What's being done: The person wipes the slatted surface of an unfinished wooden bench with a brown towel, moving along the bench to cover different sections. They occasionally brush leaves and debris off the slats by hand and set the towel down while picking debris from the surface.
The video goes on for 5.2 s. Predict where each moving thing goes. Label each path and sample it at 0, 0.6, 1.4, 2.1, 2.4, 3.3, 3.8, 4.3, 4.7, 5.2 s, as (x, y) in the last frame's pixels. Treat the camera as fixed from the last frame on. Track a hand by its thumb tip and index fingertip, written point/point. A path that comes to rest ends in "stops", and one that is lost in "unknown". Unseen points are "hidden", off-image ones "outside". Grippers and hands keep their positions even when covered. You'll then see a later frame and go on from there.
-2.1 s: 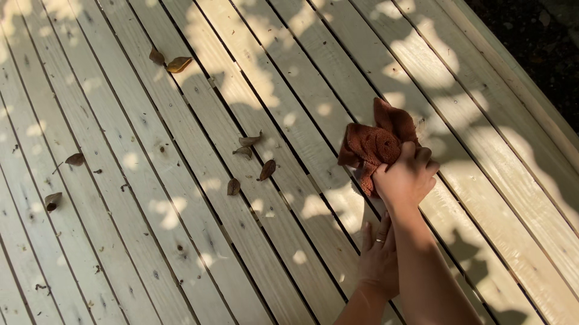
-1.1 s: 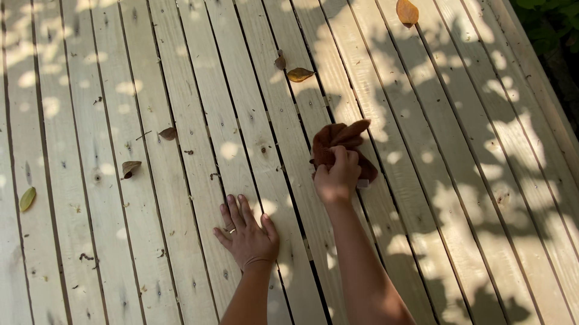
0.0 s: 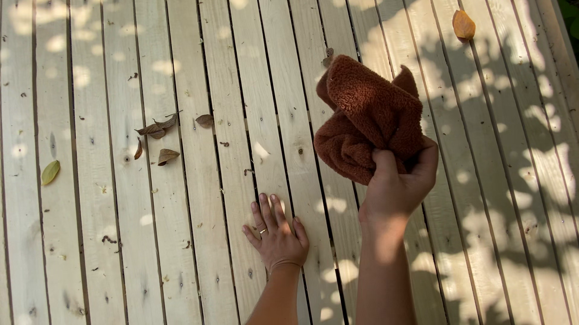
brown towel: (369, 119) (339, 80) (393, 152) (335, 75) (450, 154) (392, 113) (390, 119) (388, 124) (387, 131) (386, 137)
left hand: (294, 219)/(271, 196) (292, 217)/(272, 195) (298, 224)/(276, 202) (296, 227)/(273, 205) (292, 230)/(271, 209) (300, 193)/(290, 173) (349, 102)/(342, 75) (346, 110)/(337, 84) (345, 116)/(336, 91) (343, 120)/(334, 96)
right hand: (378, 155)/(396, 138) (351, 123)/(366, 95) (396, 178)/(413, 168) (359, 115)/(371, 102) (438, 143)/(450, 134) (383, 128)/(404, 121) (381, 135)/(400, 129) (378, 142)/(398, 135) (377, 146)/(397, 141) (376, 151)/(395, 148)

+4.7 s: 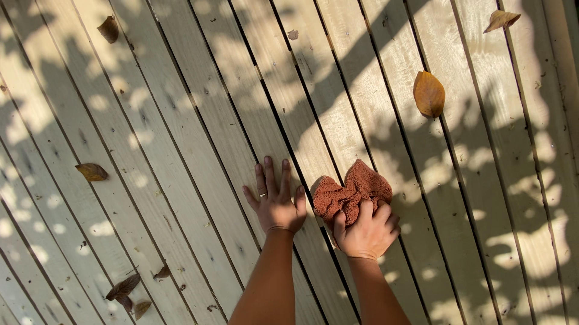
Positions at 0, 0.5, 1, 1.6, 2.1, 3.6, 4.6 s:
brown towel: (352, 192) (352, 198) (343, 174) (364, 121) (362, 127) outside (511, 130)
left hand: (300, 188)/(286, 160) (300, 192)/(285, 166) (301, 194)/(286, 167) (308, 194)/(291, 165) (315, 196)/(298, 165) (289, 183)/(277, 162) (363, 162)/(367, 144)
right hand: (341, 214)/(363, 206) (341, 219)/(362, 212) (333, 178)/(350, 168) (337, 140)/(362, 121) (325, 152)/(349, 111) (393, 45)/(409, 4) (536, 137)/(521, 122)

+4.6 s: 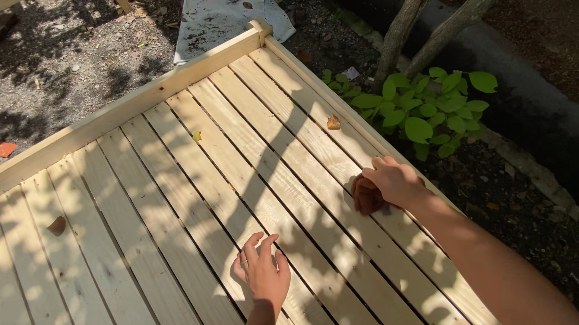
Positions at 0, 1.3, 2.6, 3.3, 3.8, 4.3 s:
brown towel: (371, 193) outside (458, 316) (388, 240) (273, 189) (380, 157)
left hand: (279, 253)/(276, 238) (379, 241)/(367, 209) (330, 245)/(321, 217) (312, 255)/(319, 234) (264, 255)/(270, 243) (264, 220)/(260, 202)
right hand: (387, 193)/(373, 187) outside (418, 296)/(422, 281) (432, 223)/(446, 215) (255, 180)/(257, 167) (401, 144)/(393, 134)

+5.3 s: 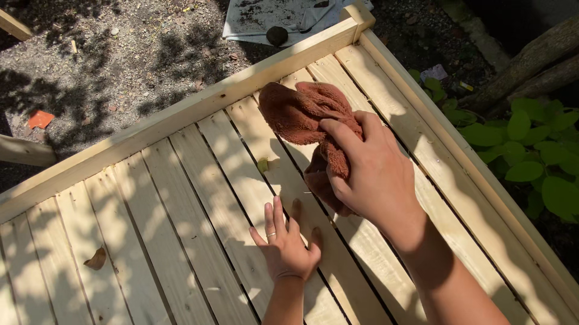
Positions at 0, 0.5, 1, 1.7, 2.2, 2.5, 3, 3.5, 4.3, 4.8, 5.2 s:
brown towel: (315, 131) (408, 113) (369, 62) (324, 66) (362, 59) (163, 165) (367, 99) (268, 117) outside (226, 152) outside
small yellow-green leaf: (262, 165) (262, 165) (262, 165) (262, 165) (262, 165) (262, 165) (262, 165) (262, 165) (262, 165) (173, 176) outside
left hand: (315, 232)/(294, 202) (314, 236)/(294, 206) (315, 235)/(294, 207) (317, 234)/(295, 203) (318, 232)/(297, 202) (314, 238)/(297, 211) (321, 227)/(299, 198) (318, 221)/(297, 191) outside outside/(91, 318) outside
right hand: (345, 176)/(344, 135) (371, 106)/(374, 92) (351, 91)/(356, 57) (335, 71)/(333, 43) (347, 65)/(359, 49) (163, 154)/(164, 135) (345, 120)/(354, 95) (294, 133)/(291, 100) (24, 323)/outside (191, 176)/(194, 153) outside

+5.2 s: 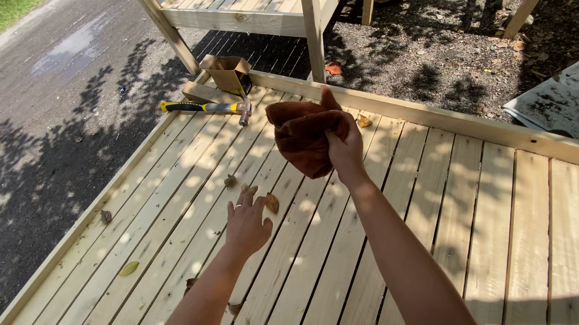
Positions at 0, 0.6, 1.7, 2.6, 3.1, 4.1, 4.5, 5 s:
brown towel: (306, 134) (341, 217) (278, 209) (332, 283) (129, 207) outside (112, 242) outside
small yellow-green leaf: (293, 193) (117, 211) stops
left hand: (265, 222)/(263, 198) (204, 230)/(215, 206) (188, 232)/(190, 197) (149, 249)/(153, 217) (88, 280)/(94, 245) outside (25, 315)/(27, 280) outside
right hand: (328, 127)/(331, 112) (318, 210)/(330, 193) (281, 229)/(293, 215) (303, 273)/(320, 249) (146, 218)/(141, 198) outside (118, 242)/(116, 240) outside

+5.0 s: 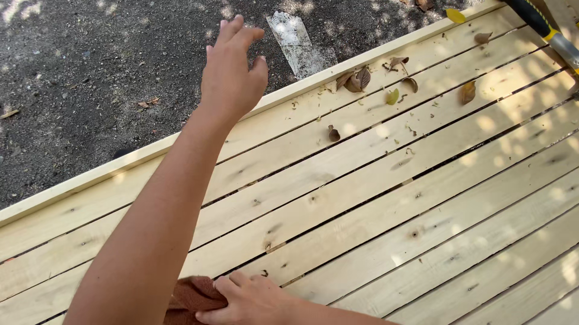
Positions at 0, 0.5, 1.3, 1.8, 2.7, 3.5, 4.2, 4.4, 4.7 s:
brown towel: (194, 300) outside (423, 13) (471, 75) (429, 163) (410, 217) (390, 302) outside (410, 159)
small yellow-green leaf: (392, 97) (392, 97) (392, 97) (418, 75) (484, 45) stops
left hand: (260, 62)/(259, 36) (243, 114)/(246, 72) (264, 149)/(271, 116) (292, 151)/(309, 125) (327, 160)/(344, 137) (328, 167)/(349, 148) (312, 155)/(329, 132) (315, 150)/(333, 126) (302, 121)/(319, 98)
right hand: (229, 316)/(214, 309) (393, 40)/(417, 18) (422, 53)/(422, 13) (476, 91)/(473, 73) (446, 194)/(443, 170) (442, 226)/(421, 218) (417, 303)/(405, 304) (573, 201)/(572, 184) (404, 188)/(395, 177)

